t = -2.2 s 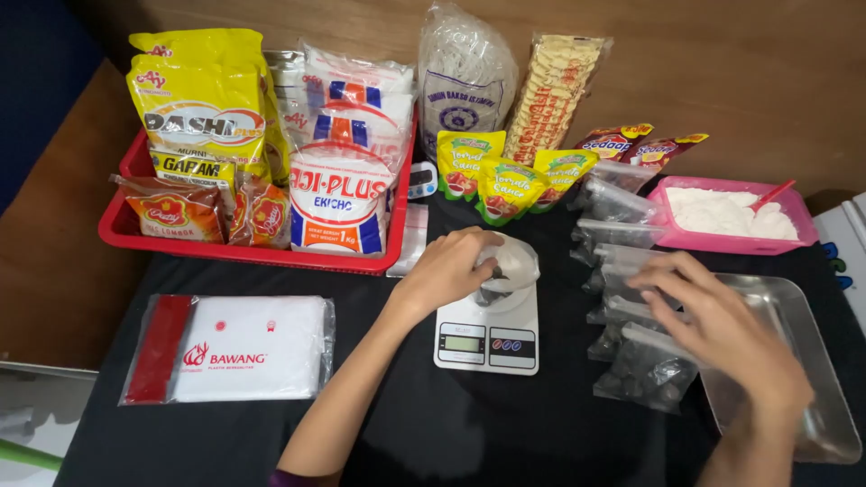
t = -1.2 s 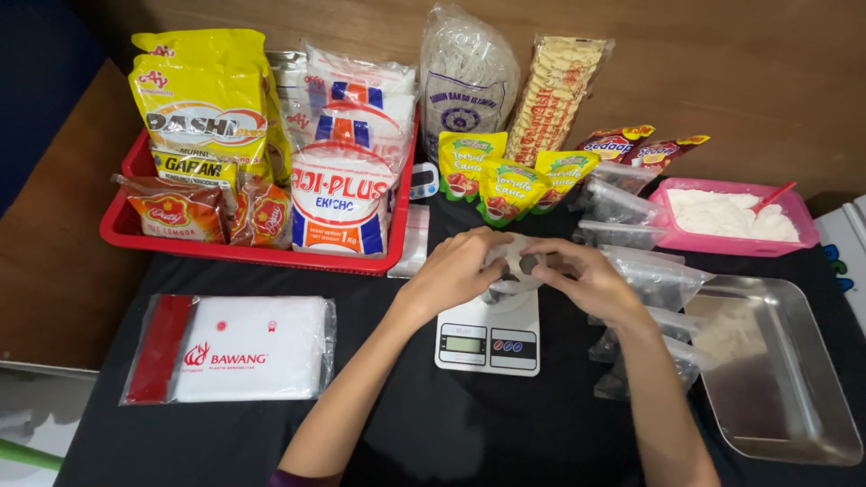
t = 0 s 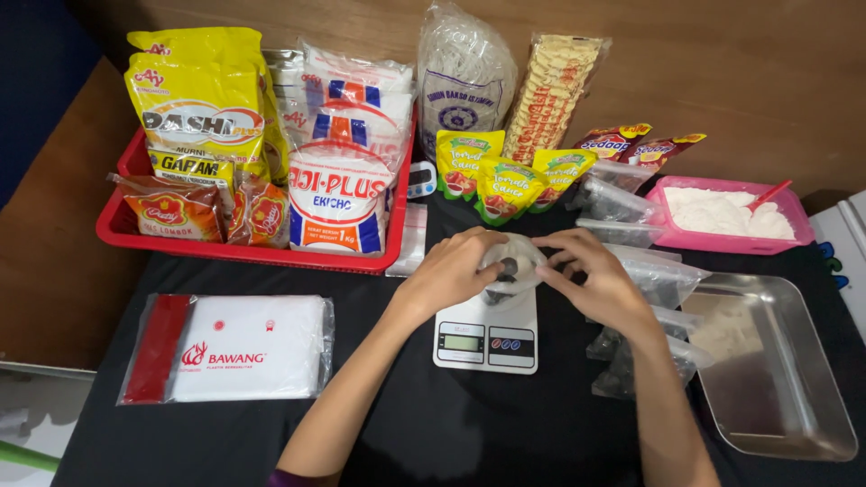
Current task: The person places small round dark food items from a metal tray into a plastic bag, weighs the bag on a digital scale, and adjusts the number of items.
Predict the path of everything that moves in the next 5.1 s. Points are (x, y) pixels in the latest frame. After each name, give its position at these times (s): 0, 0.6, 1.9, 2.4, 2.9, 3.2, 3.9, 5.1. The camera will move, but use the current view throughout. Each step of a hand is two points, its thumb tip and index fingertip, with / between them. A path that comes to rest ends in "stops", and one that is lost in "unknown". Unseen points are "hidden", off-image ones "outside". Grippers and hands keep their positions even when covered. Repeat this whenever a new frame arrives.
small dark food ball: hidden hidden hidden hidden (567, 264) (532, 251) (502, 261) (502, 261)
right hand: (542, 270)/(536, 241) (697, 336)/(692, 303) (748, 358)/(740, 345) (663, 320)/(653, 289) (569, 282)/(568, 243) (530, 263)/(533, 237) (573, 271)/(575, 256) (691, 330)/(690, 310)

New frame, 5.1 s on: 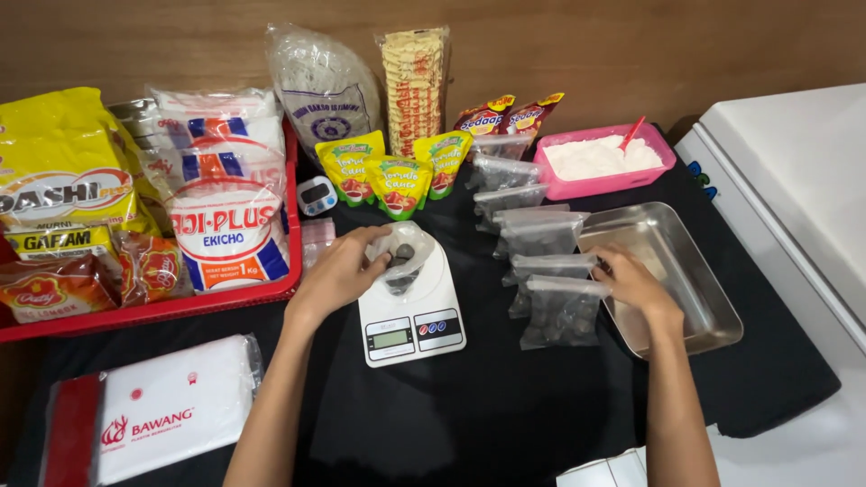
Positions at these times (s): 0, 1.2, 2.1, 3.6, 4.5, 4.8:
small dark food ball: hidden (507, 215) (412, 229) (399, 241) hidden hidden
left hand: (387, 260)/(391, 232) (381, 260)/(388, 232) (381, 262)/(389, 231) (380, 246)/(382, 250) stops
right hand: (590, 268)/(587, 251) (501, 229)/(500, 192) (414, 239)/(407, 217) (417, 231)/(418, 216) (425, 246)/(428, 237) (425, 235)/(415, 239)

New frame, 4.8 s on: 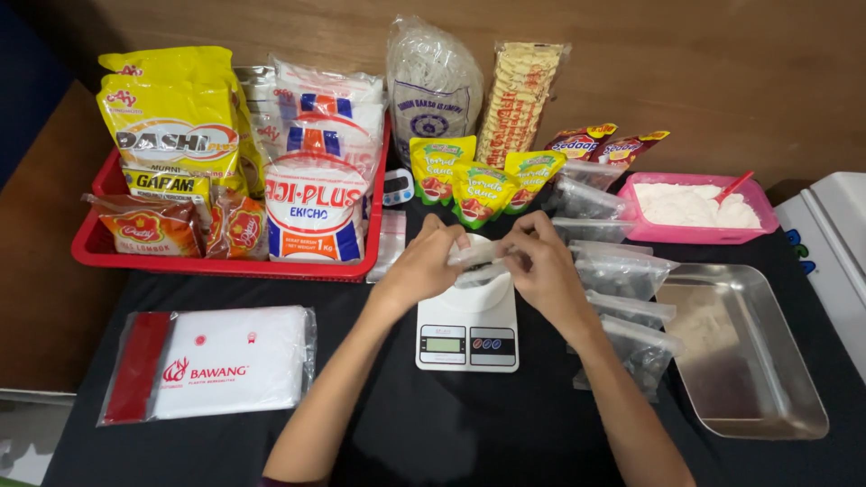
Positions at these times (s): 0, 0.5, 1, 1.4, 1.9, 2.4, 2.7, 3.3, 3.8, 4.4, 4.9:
clear plastic bag: (478, 261) (484, 265) (479, 269) (481, 268) (484, 267) (485, 265) (472, 256) (475, 256) (487, 248) (487, 244) (491, 253)
left hand: (462, 268)/(462, 251) (466, 257)/(467, 247) (459, 242)/(464, 237) (453, 265)/(460, 251) (467, 268)/(463, 262) (470, 264)/(471, 227) (460, 237)/(455, 234) (475, 239)/(471, 227) (479, 212)/(479, 214) (468, 230)/(468, 212) (477, 215)/(474, 223)
right hand: (510, 252)/(500, 255) (521, 245)/(494, 243) (507, 252)/(508, 245) (513, 275)/(502, 246) (524, 249)/(520, 246) (548, 228)/(536, 247) (515, 248)/(518, 232) (526, 227)/(523, 231) (532, 232)/(535, 218) (541, 214)/(533, 226) (554, 215)/(545, 239)

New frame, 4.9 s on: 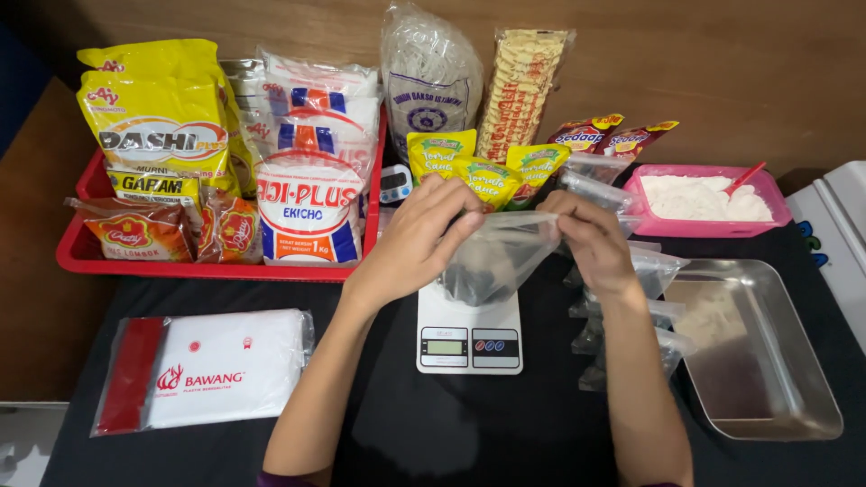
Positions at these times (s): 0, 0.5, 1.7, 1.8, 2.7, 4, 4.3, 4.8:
left hand: (479, 217)/(475, 225) (475, 220)/(482, 238) (508, 262)/(503, 239) (502, 243)/(495, 245) (472, 212)/(471, 206) (483, 224)/(481, 202) (486, 218)/(481, 220) (487, 229)/(475, 220)
right hand: (560, 214)/(550, 239) (549, 205)/(557, 241) (546, 228)/(564, 227) (542, 225)/(557, 226) (565, 215)/(549, 215) (580, 191)/(565, 197) (571, 191)/(569, 205) (571, 198)/(566, 224)

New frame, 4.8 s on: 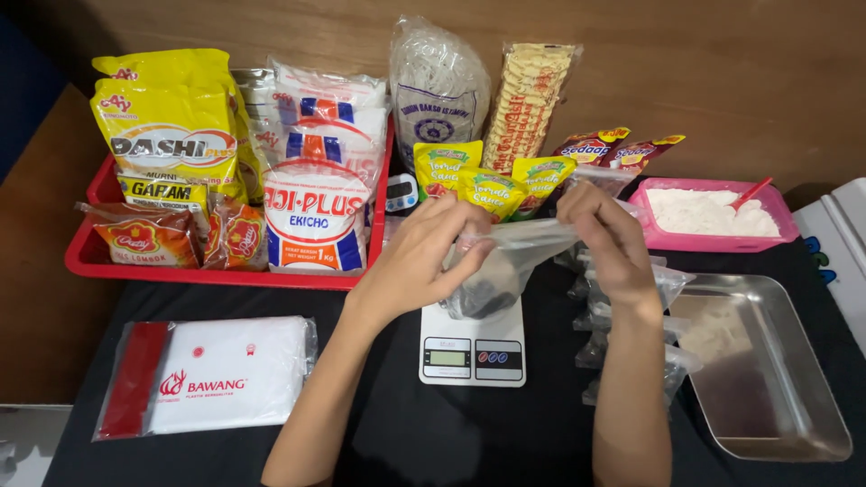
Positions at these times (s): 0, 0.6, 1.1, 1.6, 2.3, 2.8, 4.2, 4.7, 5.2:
clear plastic bag: (501, 264) (503, 266) (500, 262) (498, 264) (497, 261) (500, 261) (512, 278) (514, 285) (512, 273)
left hand: (494, 245)/(482, 235) (496, 239)/(484, 235) (484, 226)/(488, 222) (478, 227)/(480, 231) (472, 216)/(476, 219) (482, 230)/(480, 206) (481, 253)/(494, 261) (481, 286)/(468, 295) (490, 264)/(484, 264)
right hand: (579, 214)/(573, 240) (586, 210)/(568, 233) (584, 204)/(565, 228) (553, 226)/(553, 218) (575, 220)/(564, 246) (568, 238)/(566, 253) (541, 241)/(574, 267) (573, 254)/(582, 250) (592, 230)/(560, 239)

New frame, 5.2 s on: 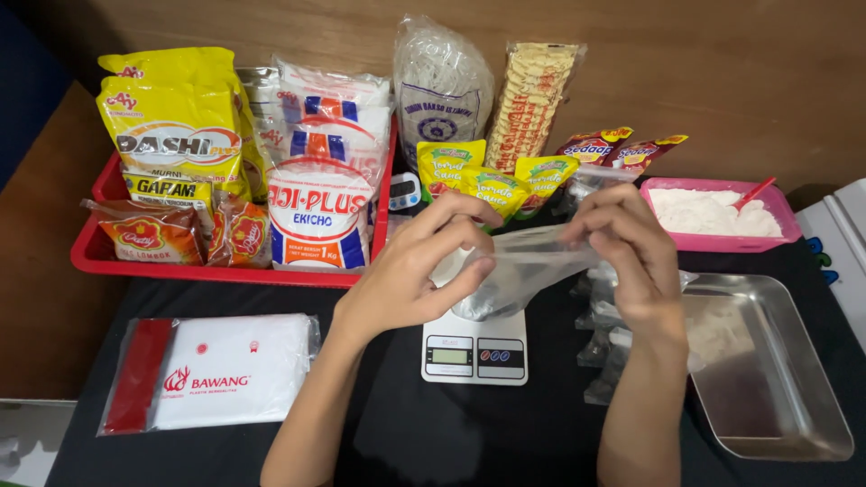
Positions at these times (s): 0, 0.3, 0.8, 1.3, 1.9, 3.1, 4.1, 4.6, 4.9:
clear plastic bag: (516, 271) (513, 270) (507, 267) (507, 263) (510, 248) (506, 240) (502, 230) (506, 225) (497, 227)
left hand: (494, 261)/(489, 261) (504, 263)/(503, 256) (488, 237)/(485, 238) (487, 227)/(472, 224) (492, 188)/(479, 187) (430, 193)/(444, 147) (481, 269)/(485, 261) (478, 255)/(488, 254) (478, 248)/(489, 246)
right hand: (596, 228)/(563, 237) (568, 255)/(577, 245) (576, 243)/(571, 243) (567, 253)/(578, 274) (576, 221)/(591, 216) (573, 192)/(609, 176) (500, 302)/(513, 257) (504, 277)/(502, 270) (505, 275)/(499, 263)

